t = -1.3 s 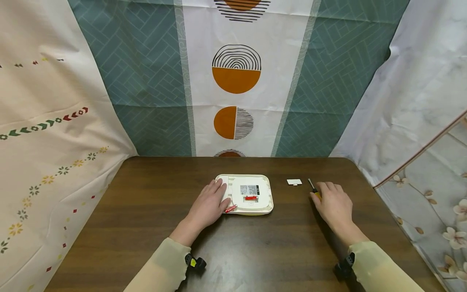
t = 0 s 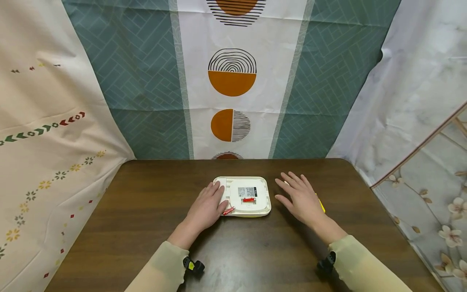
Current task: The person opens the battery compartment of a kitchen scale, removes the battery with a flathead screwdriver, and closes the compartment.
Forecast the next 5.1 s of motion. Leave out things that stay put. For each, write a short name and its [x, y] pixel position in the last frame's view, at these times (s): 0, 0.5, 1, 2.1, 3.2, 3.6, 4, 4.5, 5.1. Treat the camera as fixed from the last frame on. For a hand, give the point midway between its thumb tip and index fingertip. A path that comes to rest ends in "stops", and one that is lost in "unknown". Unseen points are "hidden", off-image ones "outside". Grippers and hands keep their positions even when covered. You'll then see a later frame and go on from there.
red battery: [248, 200] [248, 200] [248, 200] [248, 199] [249, 200] [251, 199] [254, 198] [261, 197] [269, 194]
right hand: [275, 189] [263, 192] [257, 195] [252, 200] [252, 200] [255, 200] [258, 200] [263, 198] [272, 197]

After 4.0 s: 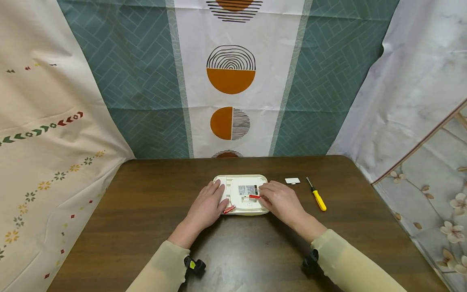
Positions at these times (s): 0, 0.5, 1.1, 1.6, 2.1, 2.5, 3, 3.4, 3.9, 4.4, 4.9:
red battery: [255, 196] [261, 195] [269, 192] [279, 190] [288, 189] [293, 189] [301, 191] stops
right hand: [258, 198] [263, 196] [273, 195] [282, 195] [293, 195] [298, 196] [305, 197] stops

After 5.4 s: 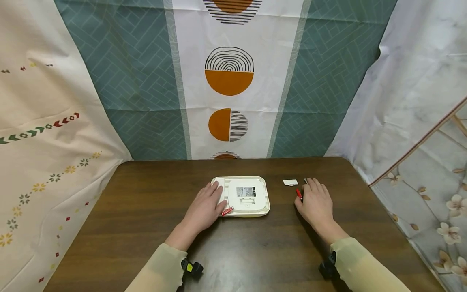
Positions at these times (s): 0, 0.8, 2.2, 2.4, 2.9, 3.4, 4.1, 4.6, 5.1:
right hand: [301, 193] [280, 188] [241, 199] [237, 201] [234, 205] [231, 208] [230, 211] [230, 211] [236, 209]

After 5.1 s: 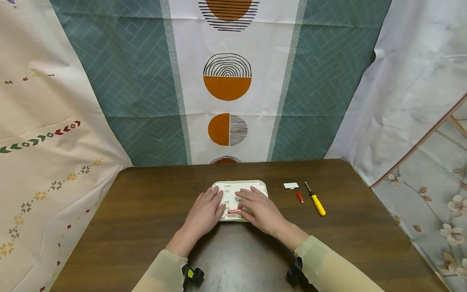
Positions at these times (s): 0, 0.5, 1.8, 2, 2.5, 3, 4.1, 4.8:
red battery: [234, 212] [245, 206] [283, 193] [289, 193] [296, 196] [295, 197] [294, 197] hidden
right hand: [237, 213] [248, 209] [288, 199] [293, 199] [300, 202] stops

